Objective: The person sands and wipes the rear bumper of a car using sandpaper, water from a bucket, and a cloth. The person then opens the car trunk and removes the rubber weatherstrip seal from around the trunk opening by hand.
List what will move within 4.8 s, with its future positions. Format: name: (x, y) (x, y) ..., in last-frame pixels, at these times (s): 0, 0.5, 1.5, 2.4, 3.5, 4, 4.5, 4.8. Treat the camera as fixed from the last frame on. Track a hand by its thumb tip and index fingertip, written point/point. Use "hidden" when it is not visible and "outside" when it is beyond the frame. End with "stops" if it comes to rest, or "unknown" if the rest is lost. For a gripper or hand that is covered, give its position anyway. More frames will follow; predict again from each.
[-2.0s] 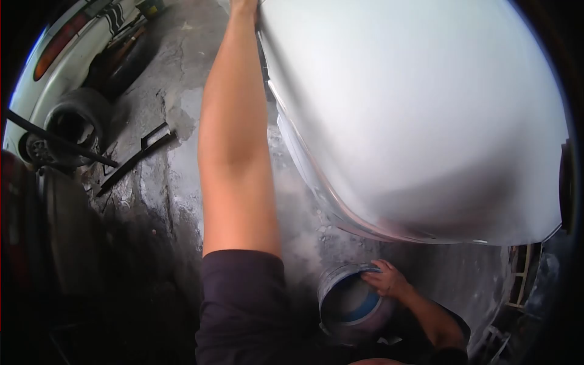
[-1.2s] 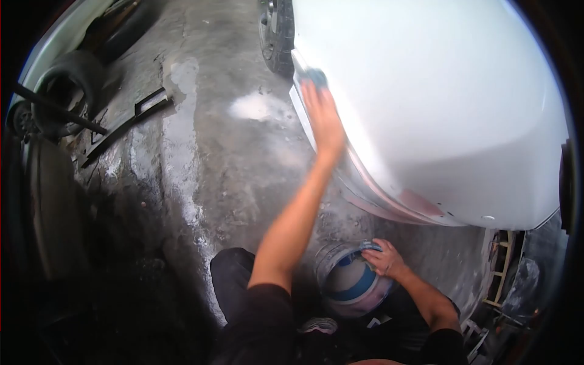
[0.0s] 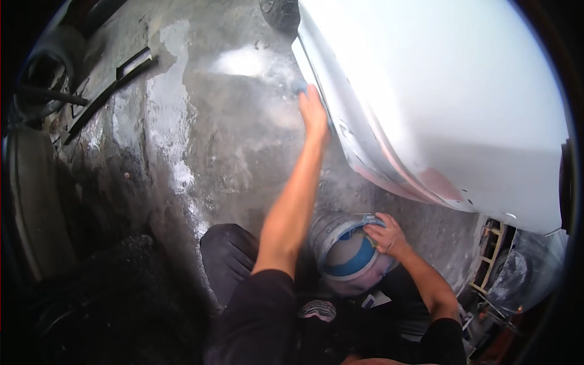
blue-grey cloth: (303, 90) (286, 51) (373, 83) hidden (411, 182) (417, 200) (347, 166) (397, 188)
sandpaper pad: hidden hidden (371, 237) (376, 241) (445, 235) (449, 232) stops
left hand: (310, 84)/(316, 83) (305, 55)/(298, 52) (402, 95)/(385, 81) (342, 234)/(334, 230) (429, 185)/(409, 165) (424, 194)/(421, 190) (365, 159)/(349, 147) (395, 173)/(403, 158)
right hand: (378, 241)/(366, 227) (379, 243)/(366, 227) (379, 242)/(369, 230) (377, 244)/(374, 234) (448, 236)/(447, 233) (455, 234)/(452, 229) (460, 230)/(458, 223) (459, 229)/(459, 227)

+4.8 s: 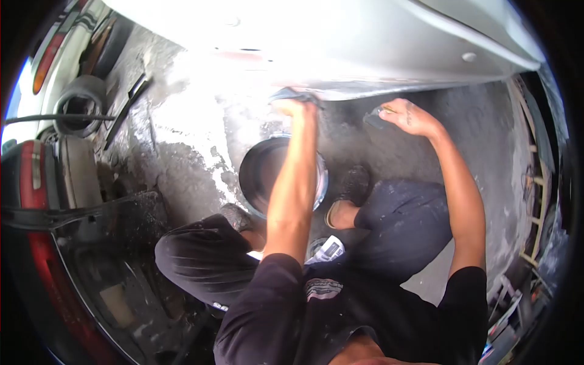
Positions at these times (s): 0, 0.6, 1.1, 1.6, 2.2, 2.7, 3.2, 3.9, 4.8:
blue-grey cloth: (292, 96) (302, 147) (289, 181) (461, 34) (494, 70) (383, 70) (518, 74) (418, 76) hidden
sandpaper pad: (377, 117) (408, 124) (388, 152) (355, 178) (370, 171) (384, 194) hidden hidden (297, 180)
left hand: (272, 82)/(283, 69) (297, 144)/(299, 146) (294, 172)/(295, 168) (443, 64)/(473, 52) (477, 81)/(479, 83) (368, 83)/(385, 82) (505, 85)/(510, 80) (405, 88)/(416, 88) (281, 175)/(282, 167)
right hand: (381, 111)/(394, 114) (411, 119)/(418, 123) (398, 160)/(394, 157) (367, 185)/(364, 179) (373, 174)/(374, 171) (388, 193)/(390, 192) (405, 191)/(401, 188) (389, 194)/(392, 188) (304, 188)/(301, 184)

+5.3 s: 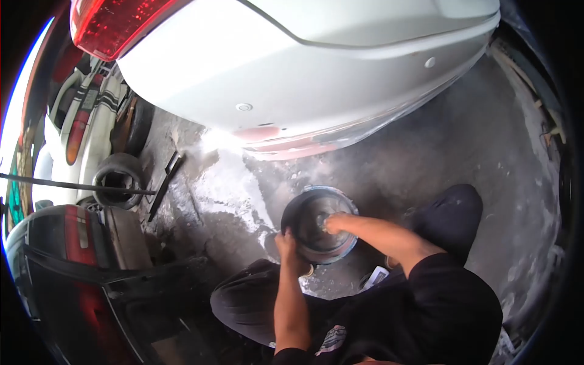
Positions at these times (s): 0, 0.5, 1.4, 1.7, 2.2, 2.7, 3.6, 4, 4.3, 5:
blue-rimmed plastic bucket: (319, 224) (337, 213) stops
sandpaper pad: (324, 223) (324, 103) (477, 83) (471, 51) (458, 60) (496, 38) (504, 29) (491, 40) (495, 47) (476, 63)
left hand: (285, 225)/(284, 228) (312, 221)/(311, 226) (316, 138)/(306, 112) (342, 39)/(359, 2) (344, 39)/(356, 1) (346, 39)/(359, 2) (362, 45)/(367, 0) (360, 40)/outside (359, 39)/outside (366, 40)/(379, 4)
right hand: (327, 227)/(328, 224) (327, 136)/(307, 113) (477, 92)/(476, 80) (458, 52)/(472, 46) (468, 55)/(469, 48) (490, 37)/(495, 32) (501, 25)/(499, 21) (494, 36)/(495, 36) (491, 42)/(489, 42) (471, 63)/(478, 59)

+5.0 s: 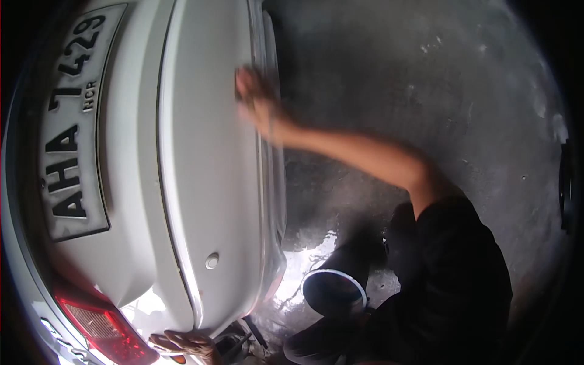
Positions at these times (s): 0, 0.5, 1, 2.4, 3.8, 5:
sandpaper pad: (245, 85) (210, 39) (176, 96) (184, 238) (235, 118) (227, 117)
right hand: (240, 104)/(240, 72) (190, 63)/(203, 41) (172, 134)/(170, 84) (199, 262)/(176, 252) (221, 144)/(233, 116) (211, 133)/(220, 93)

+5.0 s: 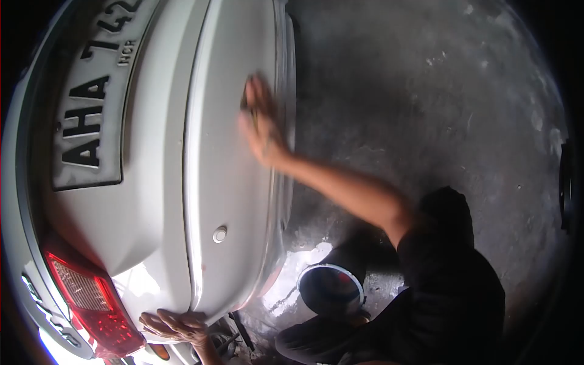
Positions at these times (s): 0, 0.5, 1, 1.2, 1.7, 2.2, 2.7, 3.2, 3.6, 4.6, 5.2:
sandpaper pad: (251, 97) (268, 74) (265, 76) (258, 229) (277, 238) (295, 304) outside (164, 359) (143, 325) (103, 265) (100, 230)
clear plastic sheet: hidden hidden hidden hidden hidden hidden hidden hidden (111, 194) (111, 194) (108, 181)
left hand: (179, 316)/(155, 306) (179, 317)/(155, 307) (179, 317)/(155, 306) (180, 318)/(155, 307) (262, 331)/(253, 327) (278, 324)/(277, 321) outside outside (195, 364)/(200, 363) (139, 292)/(142, 291) (112, 259)/(115, 258)
right hand: (235, 108)/(246, 75) (256, 86)/(263, 73) (249, 86)/(262, 69) (243, 230)/(251, 196) (273, 231)/(266, 222) (290, 306)/(298, 303) outside/(222, 364) (158, 359)/(163, 351) (138, 322)/(142, 318) (103, 265)/(104, 262) (102, 234)/(101, 233)

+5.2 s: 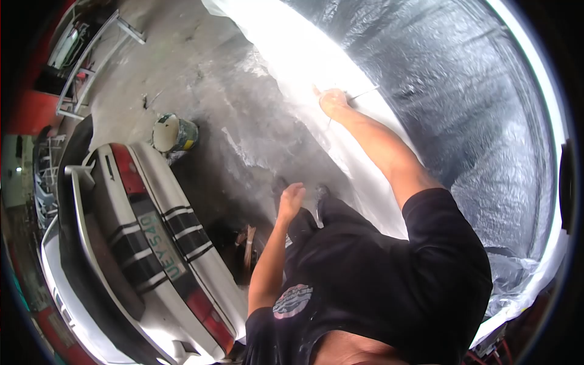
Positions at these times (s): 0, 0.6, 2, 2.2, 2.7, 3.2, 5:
sandpaper pad: (345, 97) (352, 39) hidden hidden hidden hidden hidden
clear plastic sheet: (429, 100) (446, 103) (462, 108) (469, 107) (468, 137) (466, 165) (482, 264)
white car front door: (287, 46) (287, 46) (313, 42) (309, 42) (241, 55) (184, 75) (192, 102)
left hand: (303, 187)/(301, 184) (298, 123)/(298, 123) (338, 87)/(328, 72) (327, 92)/(319, 75) unknown
right hand: (327, 99)/(313, 82) (346, 39)/(345, 39) unknown

